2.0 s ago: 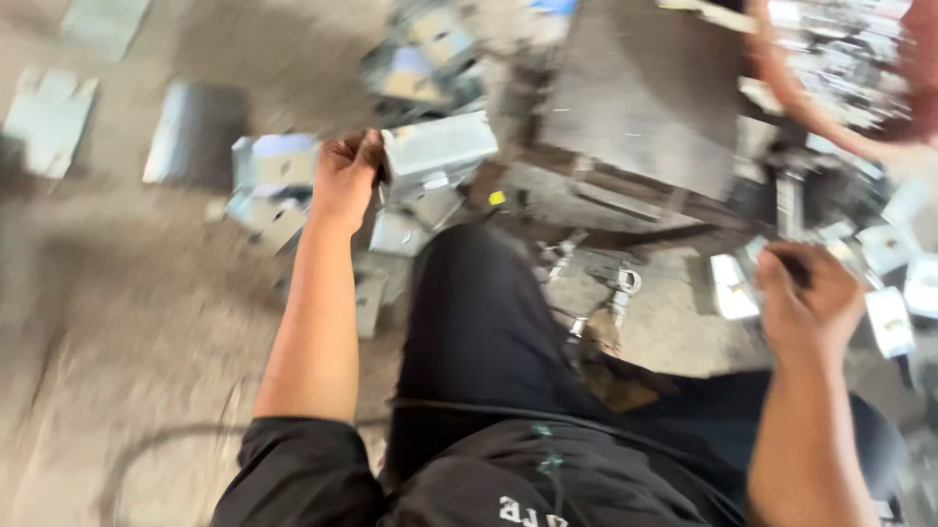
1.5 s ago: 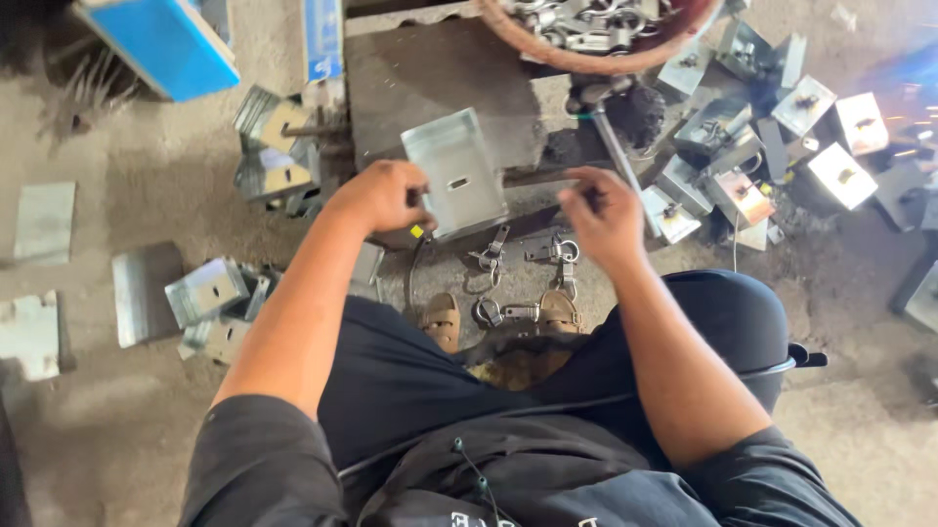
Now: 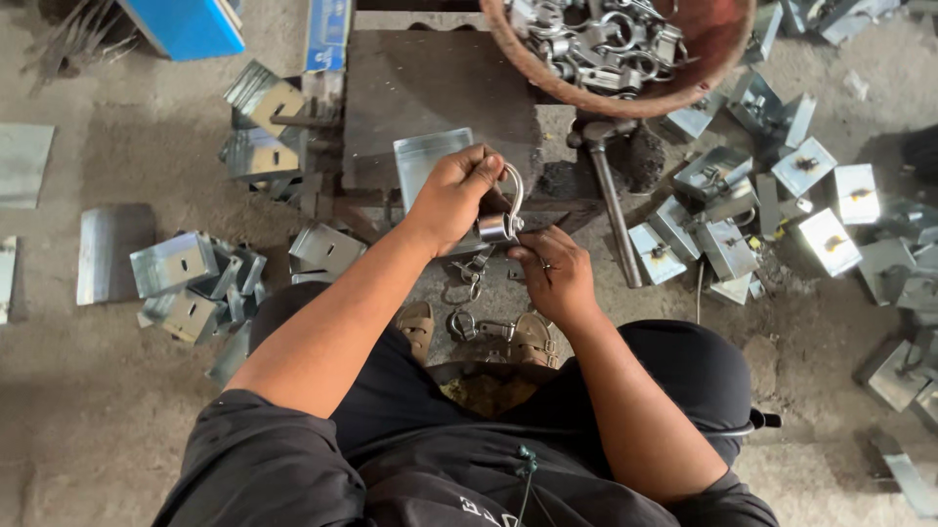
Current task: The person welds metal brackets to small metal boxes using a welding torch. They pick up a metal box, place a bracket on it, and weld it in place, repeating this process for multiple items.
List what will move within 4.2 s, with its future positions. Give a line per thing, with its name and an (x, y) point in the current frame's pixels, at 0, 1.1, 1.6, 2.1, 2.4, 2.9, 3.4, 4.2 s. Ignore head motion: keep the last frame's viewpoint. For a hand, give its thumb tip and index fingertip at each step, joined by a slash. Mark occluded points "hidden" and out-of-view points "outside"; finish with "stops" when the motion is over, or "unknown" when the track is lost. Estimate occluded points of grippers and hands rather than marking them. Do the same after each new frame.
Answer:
slotted metal box: (431, 165) (431, 165) (431, 165) (431, 165) (431, 192) (406, 112) (432, 126) (432, 127)
metal ring bracket: (500, 209) (458, 162) (455, 166) (456, 170) (452, 179) (469, 133) (456, 148) (433, 117)
metal-handled hammer: (610, 193) (800, 254) (612, 166) (500, 227) (569, 186) (601, 163) (512, 185) (612, 158)
left hand: (499, 156)/(504, 177) (454, 123)/(456, 126) (455, 131)/(459, 129) (461, 154)/(458, 136) (449, 155)/(435, 124) (433, 119)/(409, 102) (409, 117)/(402, 113) (431, 152)/(422, 128)
right hand: (516, 249)/(519, 242) (729, 246)/(747, 211) (594, 223)/(607, 197) (525, 268)/(538, 229) (584, 232)/(602, 206) (595, 216)/(612, 193) (521, 241)/(533, 210) (614, 205)/(622, 180)

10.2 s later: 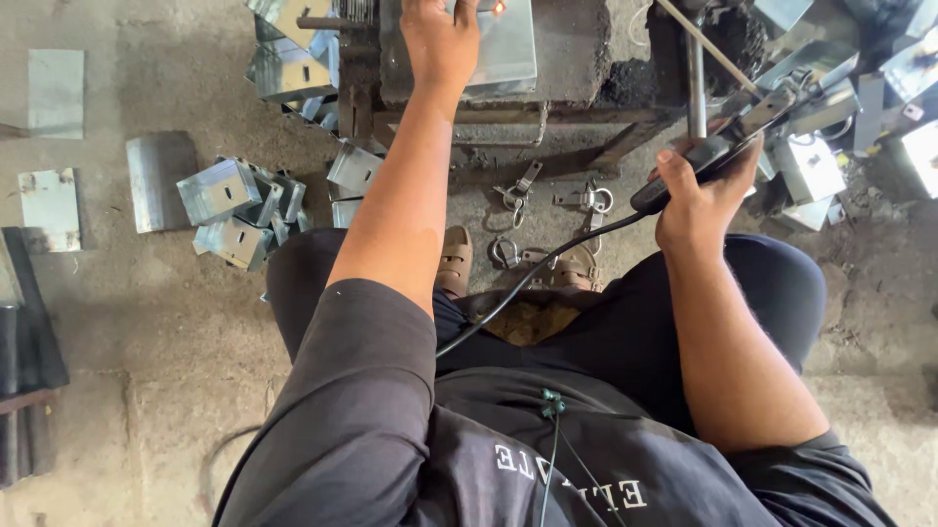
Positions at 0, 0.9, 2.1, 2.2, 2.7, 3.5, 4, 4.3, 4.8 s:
slotted metal box: hidden (475, 15) (506, 35) stops
metal ring bracket: hidden (471, 41) (504, 24) (504, 24) (503, 28) hidden hidden hidden hidden
welding electrode holder with cable: (711, 154) (755, 139) (735, 150) (730, 151) (728, 151) (710, 154) (707, 157) stops
right hand: (663, 155)/(716, 131) (737, 133)/(781, 99) (700, 161)/(742, 115) (698, 159)/(740, 113) (693, 161)/(735, 117) (678, 165)/(712, 120) (677, 165)/(707, 123) (675, 164)/(705, 125) (686, 160)/(708, 126)

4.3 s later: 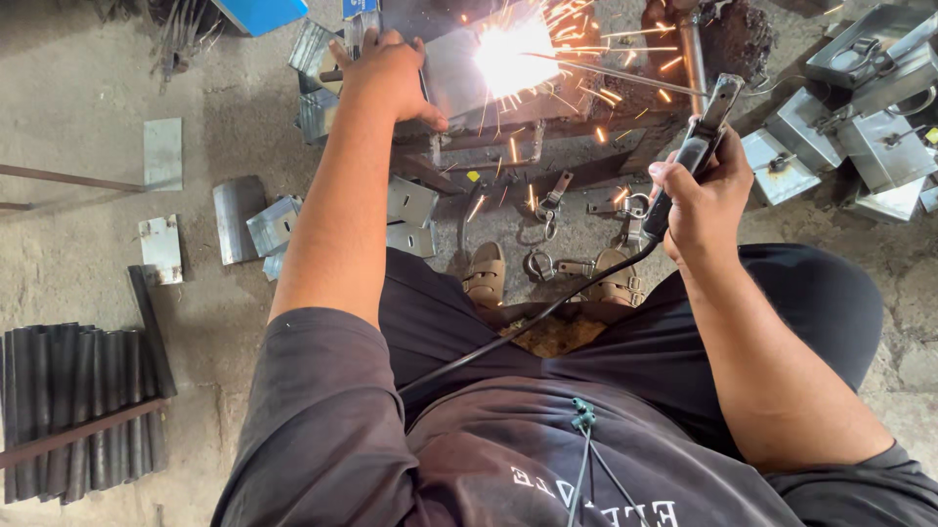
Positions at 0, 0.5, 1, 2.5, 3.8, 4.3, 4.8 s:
welding electrode holder with cable: (693, 155) (689, 164) (443, 263) (258, 305) (335, 280) (932, 330) (888, 409)
left hand: (439, 134)/(415, 39) (441, 135)/(415, 39) (546, 268)/(538, 224) (586, 277)/(587, 245) (566, 276)/(562, 236) (470, 135)/(420, 17) (435, 109)/(418, 70)
right hand: (661, 166)/(690, 122) (670, 161)/(694, 123) (592, 237)/(644, 172) (499, 253)/(502, 205) (569, 216)/(595, 177) outside (887, 358)/(845, 381)

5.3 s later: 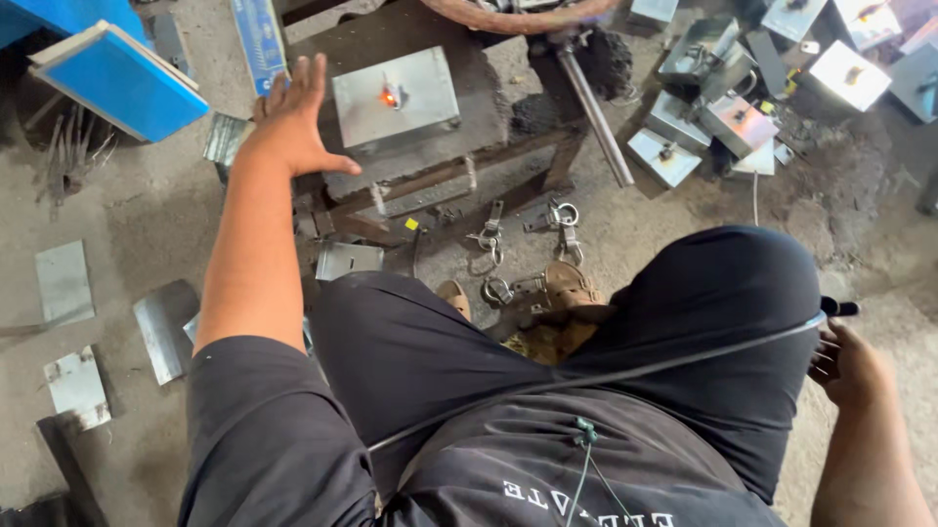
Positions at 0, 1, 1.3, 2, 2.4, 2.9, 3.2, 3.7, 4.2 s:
slotted metal box: (396, 100) (675, 137) outside hidden hidden hidden hidden hidden hidden
left hand: (353, 176)/(316, 54) (658, 206)/(721, 121) (664, 259)/(677, 211) (343, 341)/(326, 313) (390, 388)/(382, 387) (351, 382)/(339, 383) (354, 377)/(324, 390) (349, 378)/(339, 377) (361, 372)/(366, 370)
right hand: (831, 310)/(815, 328) (849, 268)/(842, 271) (837, 254)/(835, 253) (624, 190)/(621, 184) (518, 206)/(522, 203) (480, 218)/(484, 208) (477, 225)/(478, 211) (465, 234)/(465, 219) (453, 246)/(450, 229)

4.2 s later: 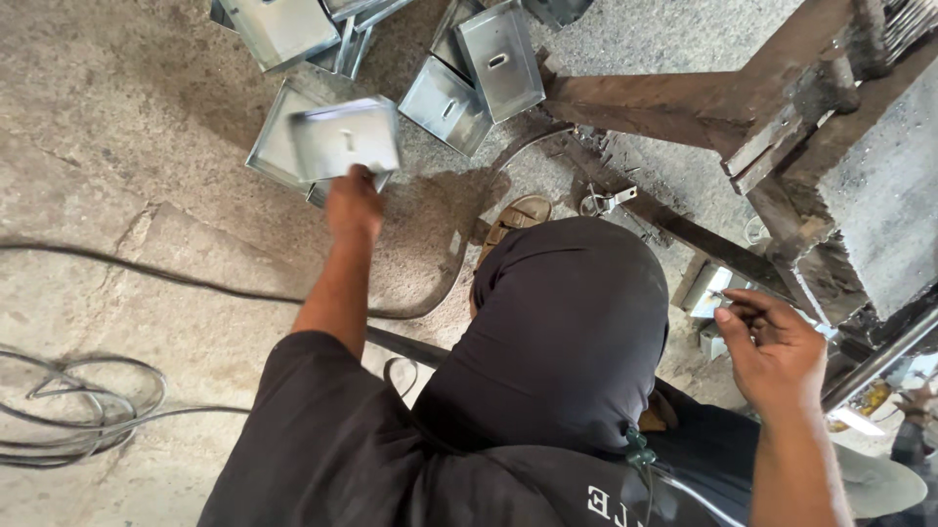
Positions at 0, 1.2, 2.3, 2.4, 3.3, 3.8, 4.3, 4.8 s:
slotted metal box: (346, 139) (515, 25) stops
slotted metal box: hidden (361, 173) (507, 111) (512, 97) (547, 86) stops
slotted metal box: (284, 135) (300, 140) (434, 89) (442, 75) (453, 68) stops
left hand: (369, 176)/(371, 175) (324, 165)/(320, 162) (481, 113)/(465, 111) (486, 95)/(475, 90) unknown
right hand: (720, 315)/(729, 295) (532, 204)/(539, 149) (669, 213)/(669, 206) (756, 211)/(756, 204) (787, 197)/(809, 188) (752, 201)/(768, 196) (593, 251)/(601, 220) (583, 244)/(591, 206)

